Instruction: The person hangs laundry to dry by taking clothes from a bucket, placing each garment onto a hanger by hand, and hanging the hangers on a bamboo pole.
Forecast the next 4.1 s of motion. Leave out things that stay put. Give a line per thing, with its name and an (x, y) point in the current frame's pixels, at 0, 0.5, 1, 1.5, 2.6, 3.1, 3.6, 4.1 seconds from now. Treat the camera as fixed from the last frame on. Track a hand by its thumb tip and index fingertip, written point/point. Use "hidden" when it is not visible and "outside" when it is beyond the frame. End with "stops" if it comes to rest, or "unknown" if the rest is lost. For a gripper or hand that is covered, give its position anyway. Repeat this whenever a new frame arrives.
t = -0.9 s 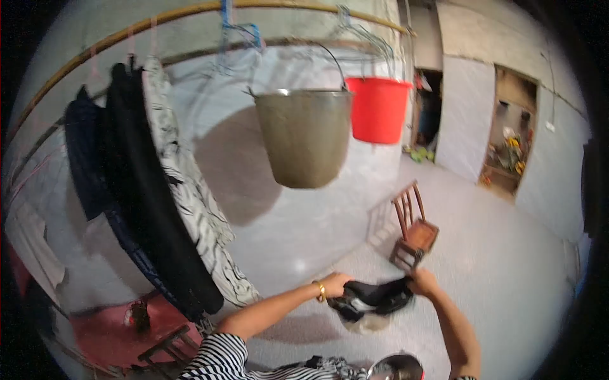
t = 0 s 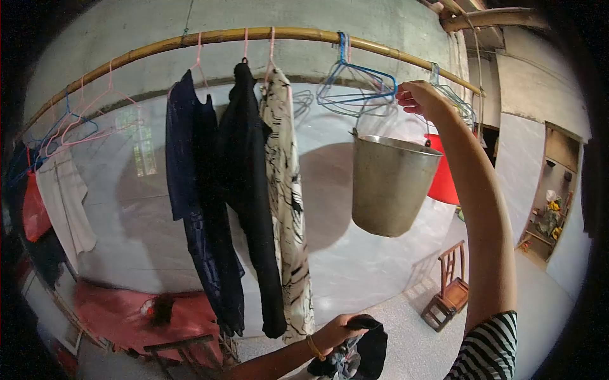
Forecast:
black, grey and cream collared shirt: (354, 353) (339, 343) (360, 325) (397, 299) (431, 309) (434, 303) (443, 328) (461, 333)
pink wire hanger: (364, 89) (367, 80) (431, 140) (469, 278) (442, 283) (444, 287) (466, 313) (483, 314)
left hand: (367, 330)/(372, 323) (348, 325)/(354, 320) (370, 307)/(375, 297) (406, 263)/(408, 261) (398, 243)/(404, 236) (403, 241)/(414, 235) (413, 290)/(420, 268) (454, 293)/(454, 290)
right hand: (400, 86)/(396, 92) (377, 82)/(379, 87) (446, 154)/(442, 152) (521, 249)/(514, 237) (469, 287)/(461, 288) (465, 292)/(458, 290) (485, 293)/(478, 294) (508, 295)/(509, 286)

